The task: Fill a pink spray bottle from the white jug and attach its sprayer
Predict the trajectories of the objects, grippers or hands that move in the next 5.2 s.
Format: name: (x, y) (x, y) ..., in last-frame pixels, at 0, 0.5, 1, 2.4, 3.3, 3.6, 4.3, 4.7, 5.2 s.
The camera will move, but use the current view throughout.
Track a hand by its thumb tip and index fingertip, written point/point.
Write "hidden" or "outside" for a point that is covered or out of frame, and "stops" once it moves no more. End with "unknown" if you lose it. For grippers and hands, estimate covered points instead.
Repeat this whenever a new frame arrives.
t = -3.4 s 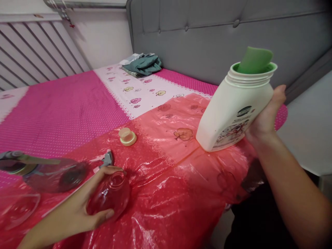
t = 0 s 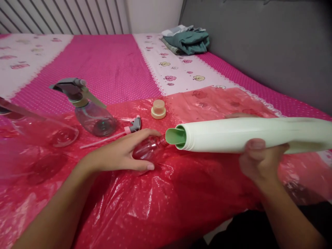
white jug with green spout: (252, 136) (256, 135) (256, 134) (256, 135) stops
left hand: (157, 167)/(162, 139) (157, 167)/(162, 137) (158, 167)/(163, 135) (157, 166)/(161, 136) (154, 167)/(166, 129) (153, 168)/(165, 133) (153, 168)/(165, 133) (154, 167)/(165, 134) (155, 166)/(166, 136)

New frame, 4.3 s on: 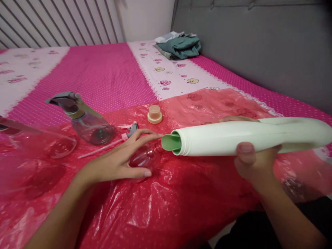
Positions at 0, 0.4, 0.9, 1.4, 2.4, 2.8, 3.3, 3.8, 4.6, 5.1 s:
white jug with green spout: (250, 137) (250, 137) (250, 137) (249, 135) (255, 137) (256, 137) (257, 138) (259, 139) (255, 135) (251, 133)
left hand: (152, 174)/(162, 138) (152, 174)/(162, 139) (153, 173)/(162, 141) (153, 176)/(164, 143) (158, 179)/(167, 145) (158, 180)/(167, 147) (158, 180)/(166, 148) (158, 181)/(167, 147) (155, 180)/(166, 144) (155, 177)/(164, 139)
right hand: (234, 142)/(224, 123) (235, 143)/(224, 123) (235, 142)/(223, 123) (230, 145)/(221, 122) (222, 149)/(225, 125) (222, 152)/(229, 123) (223, 152)/(230, 122) (224, 154)/(232, 121) (222, 145)/(224, 124) (222, 138)/(224, 121)

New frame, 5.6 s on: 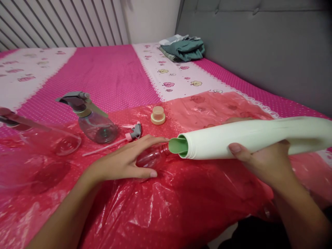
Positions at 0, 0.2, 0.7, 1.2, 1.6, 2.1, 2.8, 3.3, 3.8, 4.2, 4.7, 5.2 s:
left hand: (159, 175)/(168, 143) (159, 176)/(168, 144) (160, 176)/(166, 149) (160, 175)/(164, 147) (159, 175)/(161, 147) (157, 174)/(159, 148) (160, 175)/(168, 144) (159, 173)/(162, 145) (160, 175)/(163, 146) (160, 175)/(164, 146) stops

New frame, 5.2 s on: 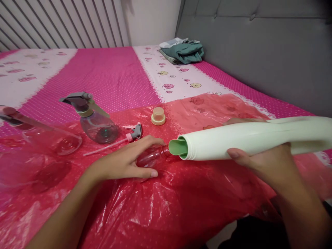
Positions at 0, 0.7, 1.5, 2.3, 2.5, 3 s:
white jug with green spout: (256, 138) (263, 138) stops

